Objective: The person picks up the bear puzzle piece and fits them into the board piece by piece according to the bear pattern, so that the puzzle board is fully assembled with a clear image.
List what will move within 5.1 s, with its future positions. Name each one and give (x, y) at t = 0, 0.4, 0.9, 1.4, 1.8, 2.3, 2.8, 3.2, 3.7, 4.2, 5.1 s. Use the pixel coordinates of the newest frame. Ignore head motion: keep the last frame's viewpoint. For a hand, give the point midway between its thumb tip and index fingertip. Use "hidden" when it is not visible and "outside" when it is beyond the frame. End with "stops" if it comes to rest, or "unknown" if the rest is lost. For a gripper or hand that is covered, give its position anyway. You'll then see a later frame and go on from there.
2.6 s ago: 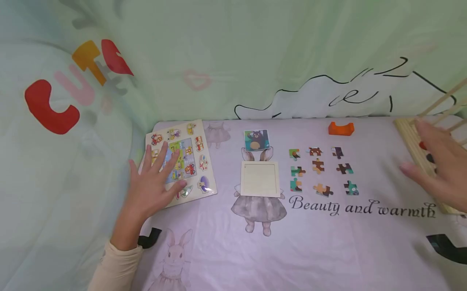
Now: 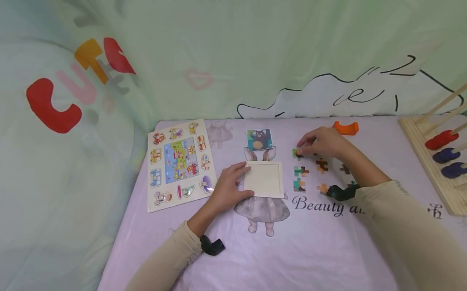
green corner puzzle piece: (298, 153) (297, 153) (297, 153) (297, 153) (297, 152) (297, 152) (298, 152) (294, 152) (288, 155) (282, 157) (276, 160)
right hand: (308, 150) (308, 151) (307, 151) (307, 152) (307, 151) (308, 150) (308, 150) (306, 151) (299, 155) (293, 155) (287, 157)

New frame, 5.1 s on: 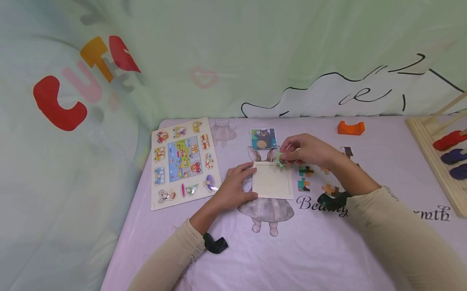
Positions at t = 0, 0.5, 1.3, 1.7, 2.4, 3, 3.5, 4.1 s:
green corner puzzle piece: (280, 160) (276, 162) (269, 165) (265, 166) (261, 168) stops
right hand: (291, 157) (287, 159) (280, 163) (277, 165) stops

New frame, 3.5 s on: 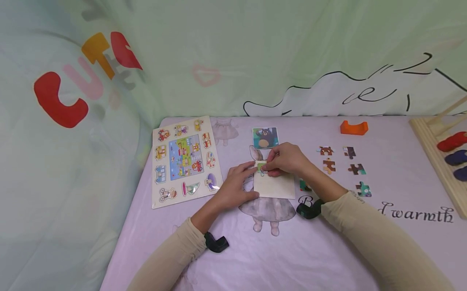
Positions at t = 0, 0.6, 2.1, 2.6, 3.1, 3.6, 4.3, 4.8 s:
right hand: (276, 167) (278, 166) (280, 165) (280, 164) (280, 165) (280, 165) (299, 154) (324, 144)

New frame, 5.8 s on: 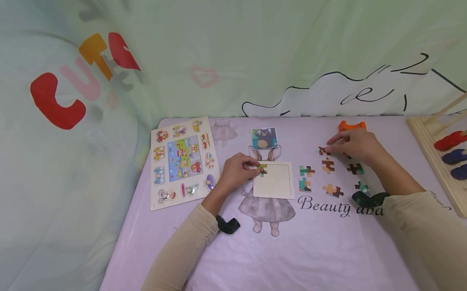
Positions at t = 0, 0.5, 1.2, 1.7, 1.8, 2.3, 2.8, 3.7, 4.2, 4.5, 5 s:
brown bear-face puzzle piece: (324, 150) (324, 151) (323, 150) (322, 149) (322, 150) (323, 151) (324, 152) (313, 155) (300, 158) (292, 160) (279, 164)
right hand: (337, 147) (335, 148) (336, 149) (337, 148) (337, 148) (339, 148) (339, 149) (326, 152) (312, 155) (304, 157) (291, 161)

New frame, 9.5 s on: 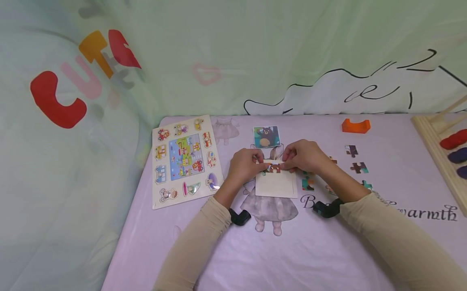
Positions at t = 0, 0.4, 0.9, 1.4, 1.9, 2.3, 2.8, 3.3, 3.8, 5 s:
right hand: (293, 164) (292, 165) (292, 164) (292, 164) (291, 165) (291, 164) (291, 165) (301, 157) (333, 146) (362, 147)

